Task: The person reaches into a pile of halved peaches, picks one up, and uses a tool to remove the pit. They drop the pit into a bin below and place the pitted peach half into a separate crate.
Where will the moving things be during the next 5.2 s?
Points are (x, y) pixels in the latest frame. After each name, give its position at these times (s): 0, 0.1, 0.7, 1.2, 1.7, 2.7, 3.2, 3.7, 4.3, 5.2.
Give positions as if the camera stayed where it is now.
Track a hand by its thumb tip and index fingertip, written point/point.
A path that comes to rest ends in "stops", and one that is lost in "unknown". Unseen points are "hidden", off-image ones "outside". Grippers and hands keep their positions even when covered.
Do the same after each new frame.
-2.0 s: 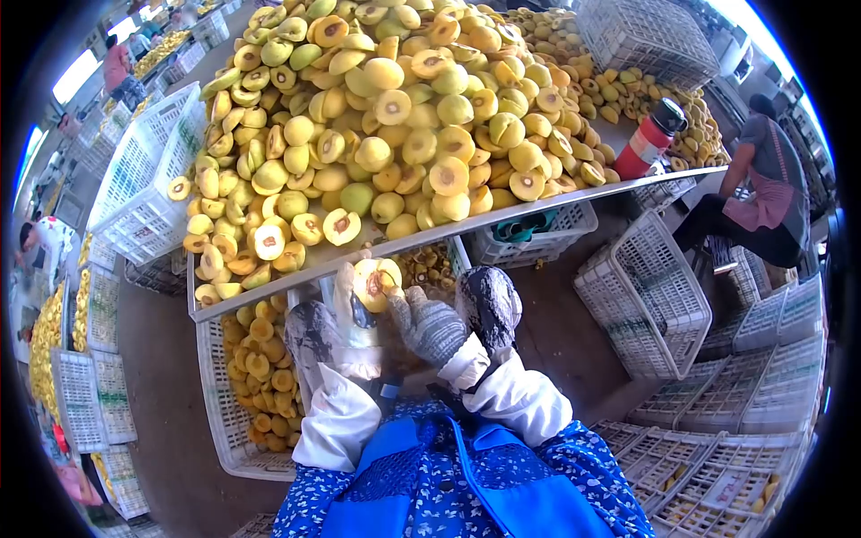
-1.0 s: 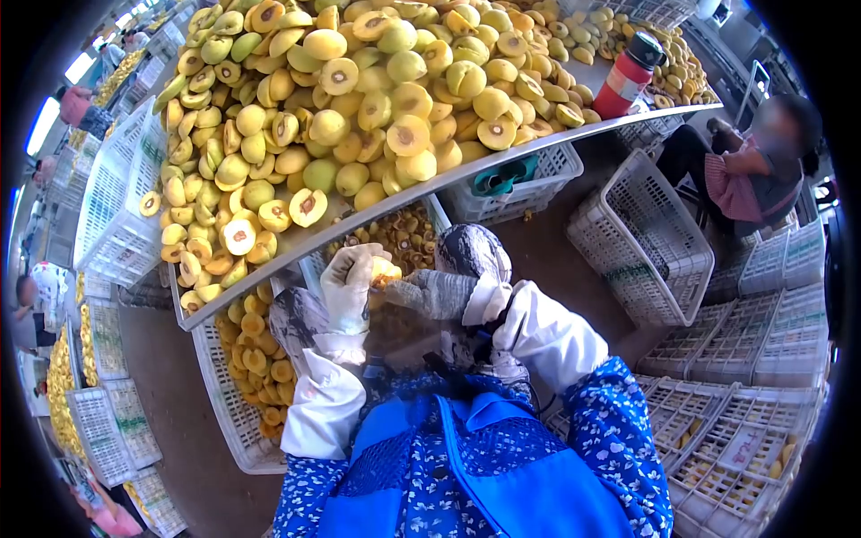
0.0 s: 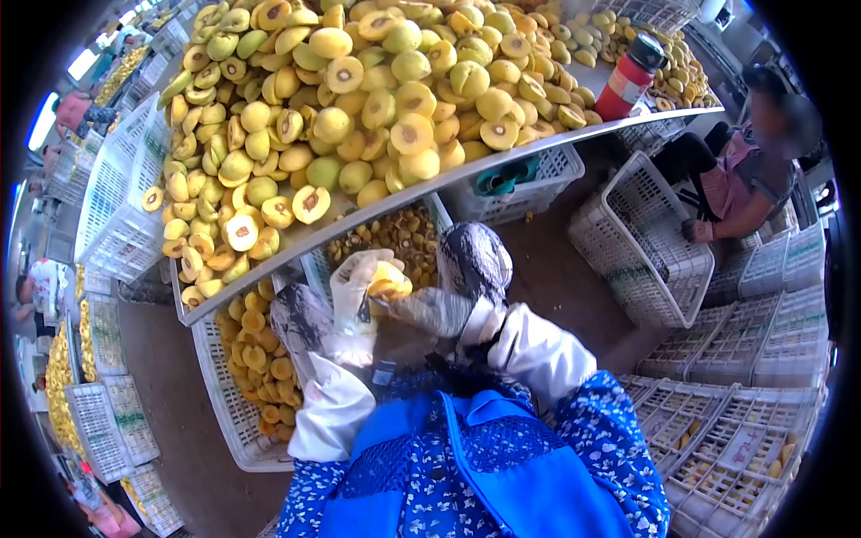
pitting knife with wooden handle: (381, 304) (382, 307) (368, 280) (377, 293) (396, 272) (372, 281) (387, 289) (376, 320) (375, 301) (373, 275)
yellow peach half: (387, 281) (380, 284) (330, 279) hidden hidden hidden hidden hidden hidden hidden
yellow peach half: (311, 204) (311, 204) (311, 204) (311, 204) (336, 194) (356, 268) (374, 279) (355, 294) hidden hidden
yellow peach half: (277, 213) (277, 213) (277, 213) (277, 213) (277, 213) (277, 213) (277, 213) (277, 213) (275, 210) (352, 263)
left hand: (373, 257)/(388, 257) (359, 257)/(379, 257) (304, 255)/(314, 251) (242, 268)/(215, 258) (342, 199)/(330, 173) (324, 259)/(344, 253) (363, 259)/(376, 258) (334, 272)/(354, 263) (274, 212)/(256, 198) (322, 258)/(340, 243)
right hand: (390, 308)/(391, 328) (390, 314)/(378, 316) (371, 291)/(394, 281) (379, 302)/(394, 293) (397, 285)/(409, 278) (369, 288)/(387, 284) (393, 297)/(385, 306) (385, 297)/(372, 328) (372, 340)/(379, 339) (384, 292)/(381, 278)

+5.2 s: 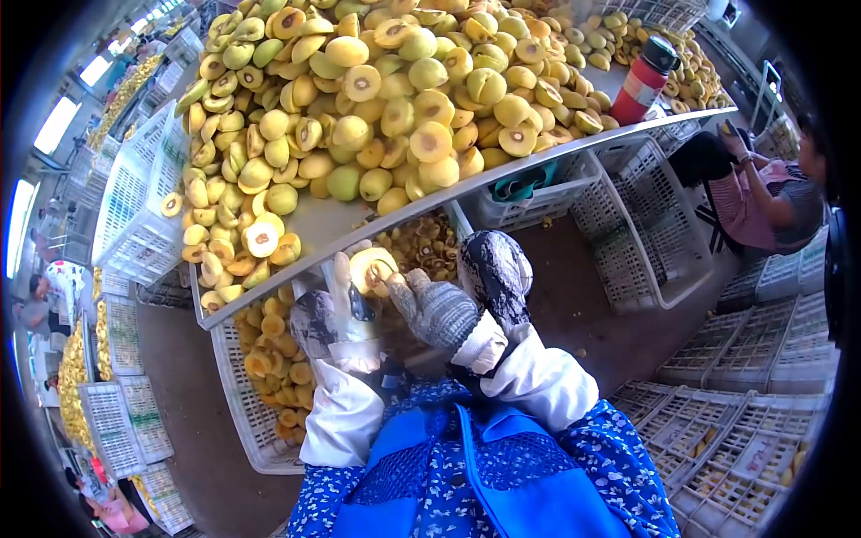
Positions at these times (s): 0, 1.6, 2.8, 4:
pitting knife with wooden handle: (393, 282) hidden (394, 348) (391, 318)
pale peach half: (261, 238) hidden (270, 241) (371, 303)

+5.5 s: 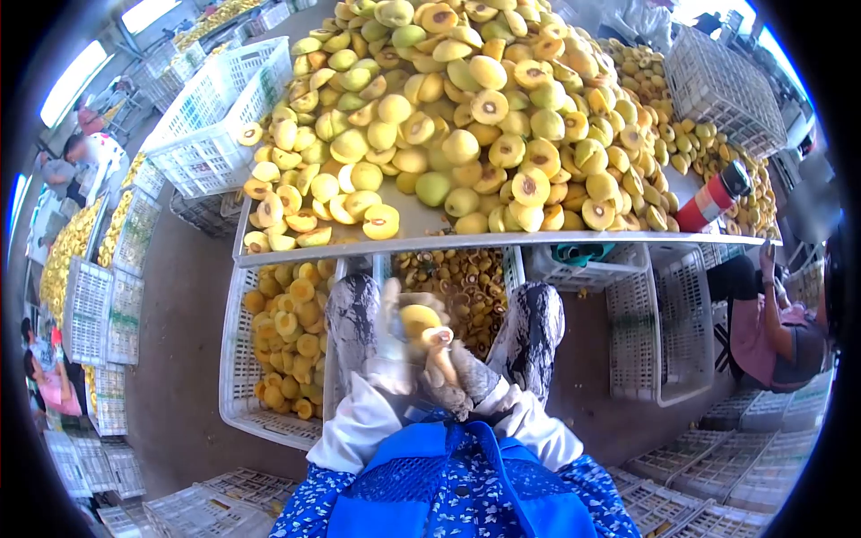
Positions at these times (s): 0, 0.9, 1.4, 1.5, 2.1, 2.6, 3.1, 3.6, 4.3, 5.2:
pitting knife with wooden handle: (440, 352) (454, 321) (428, 286) (425, 287) (427, 304) (440, 322) (448, 349) (445, 347) (449, 341) (410, 327)
yellow peach half: (362, 203) (356, 191) (404, 275) (411, 279) (425, 293) (437, 314) (423, 317) (435, 331) (451, 320) (403, 312)
left hand: (385, 283)/(419, 302) (365, 203)/(359, 186) (408, 265)/(400, 253) (416, 267)/(407, 253) (408, 281)/(421, 277) (435, 294)/(443, 297) (447, 314)/(451, 313) (438, 302)/(451, 306) (436, 294)/(454, 299) (384, 287)/(402, 284)
right hand: (457, 342)/(435, 366) (460, 325)/(449, 322) (428, 293)/(437, 293) (425, 294)/(438, 294) (433, 313)/(440, 314) (444, 323)/(433, 334) (447, 359)/(437, 357) (449, 350)/(440, 358) (452, 336)/(439, 359) (417, 336)/(410, 338)

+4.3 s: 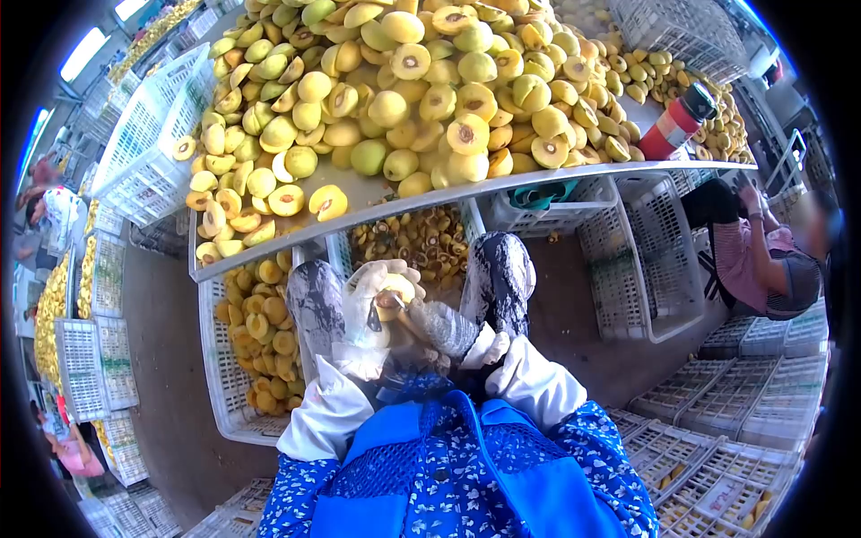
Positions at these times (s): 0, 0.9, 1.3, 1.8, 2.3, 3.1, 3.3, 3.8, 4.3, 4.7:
pitting knife with wooden handle: (402, 313) (362, 306) (372, 331) (413, 288) (394, 268) (383, 287) (384, 286) (385, 286) (376, 284) (384, 289)
yellow peach half: (394, 292) (345, 292) (309, 301) hidden hidden hidden hidden hidden hidden hidden
yellow peach half: (327, 203) (327, 203) (327, 203) (343, 197) (337, 235) (368, 267) (372, 264) (372, 263) (365, 266) (359, 268)
left hand: (376, 267)/(398, 268) (320, 271)/(340, 264) (291, 285)/(300, 277) (349, 203)/(330, 182) (305, 215)/(340, 214) (345, 257)/(355, 249) (348, 250)/(361, 248) (348, 247)/(365, 249) (335, 258)/(352, 254) (339, 260)/(349, 255)
right hand: (403, 309)/(397, 335) (370, 315)/(365, 318) (383, 308)/(377, 344) (414, 292)/(406, 303) (398, 276)/(413, 274) (392, 305)/(395, 284) (394, 310)/(394, 285) (382, 299)/(381, 291) (381, 300)/(385, 294) (373, 321)/(376, 293)

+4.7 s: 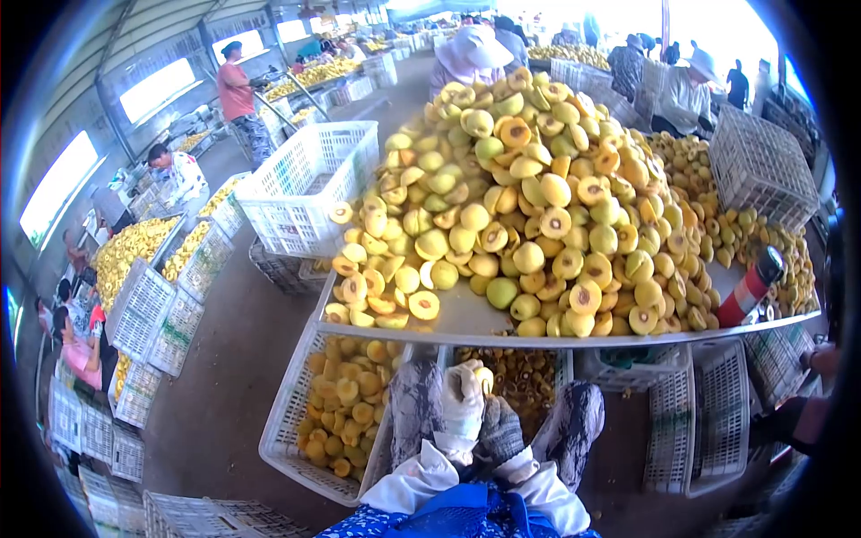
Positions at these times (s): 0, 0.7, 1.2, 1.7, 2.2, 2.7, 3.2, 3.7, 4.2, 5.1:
pitting knife with wooden handle: (487, 402) (493, 410) (495, 425) (484, 405) (489, 408) (495, 394) (478, 389) (480, 398) (468, 405) (490, 397)
yellow peach half: (480, 381) (492, 396) (500, 407) (412, 386) hidden hidden hidden hidden hidden hidden
yellow peach half: (424, 305) (424, 305) (424, 305) (424, 305) (433, 316) (444, 331) (471, 373) (484, 382) (448, 373) hidden
yellow-green peach half: (444, 274) (444, 274) (444, 274) (444, 274) (444, 274) (444, 274) (444, 274) (444, 274) (444, 274) (452, 294)
left hand: (468, 370)/(475, 368) (482, 372)/(489, 380) (500, 384)/(505, 394) (394, 363)/(398, 365) (433, 308)/(429, 293) (421, 314)/(444, 309) (449, 352)/(469, 355) (473, 362)/(485, 368) (434, 349)/(444, 354) (454, 295)/(456, 282)
right hand: (470, 423)/(482, 403) (487, 416)/(481, 411) (491, 426)/(483, 442) (487, 404)/(477, 426) (491, 402)/(484, 423) (493, 399)/(489, 398) (477, 393)/(488, 396) (485, 404)/(478, 417) (482, 405)/(479, 422) (493, 403)/(484, 407)

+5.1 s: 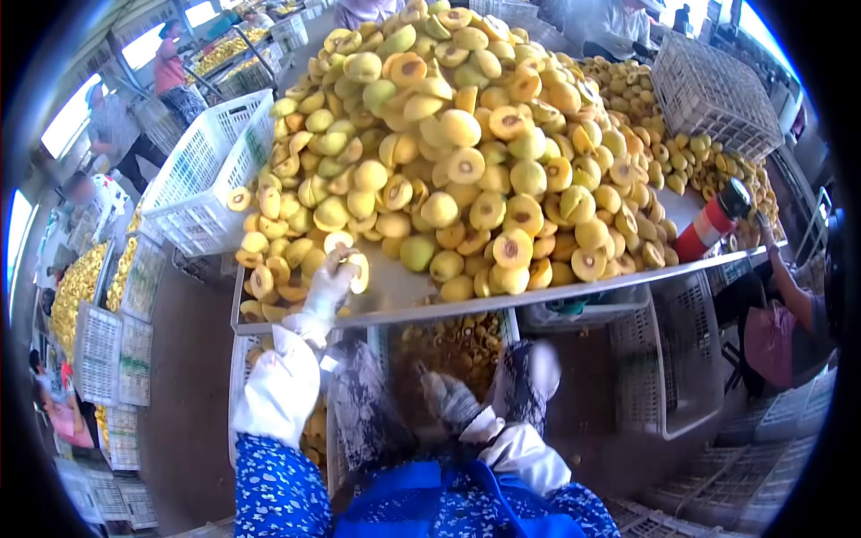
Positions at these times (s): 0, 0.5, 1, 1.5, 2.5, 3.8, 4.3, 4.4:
pitting knife with wooden handle: (424, 374) (414, 361) (411, 375) (422, 399) (423, 383) (415, 386) (420, 402) (432, 377)
yellow-green peach half: (354, 272) (397, 358) (397, 368) (418, 374) hidden hidden hidden hidden
pale peach half: (338, 243) (338, 243) (338, 243) (338, 243) hidden (409, 362) (398, 360) (366, 355)
left hand: (356, 272)/(358, 255) (378, 344)/(393, 338) (387, 359)/(395, 347) (390, 339)/(432, 354) (362, 255)/(354, 231) (383, 354)/(413, 356) (373, 342)/(411, 357) (337, 334)/(362, 339)
right hand: (428, 381)/(420, 385) (414, 374)/(418, 366) (410, 389)/(415, 378) (431, 386)/(407, 395) (425, 381)/(420, 396) (416, 391)/(413, 385) (432, 389)/(412, 393) (446, 367)/(426, 379)

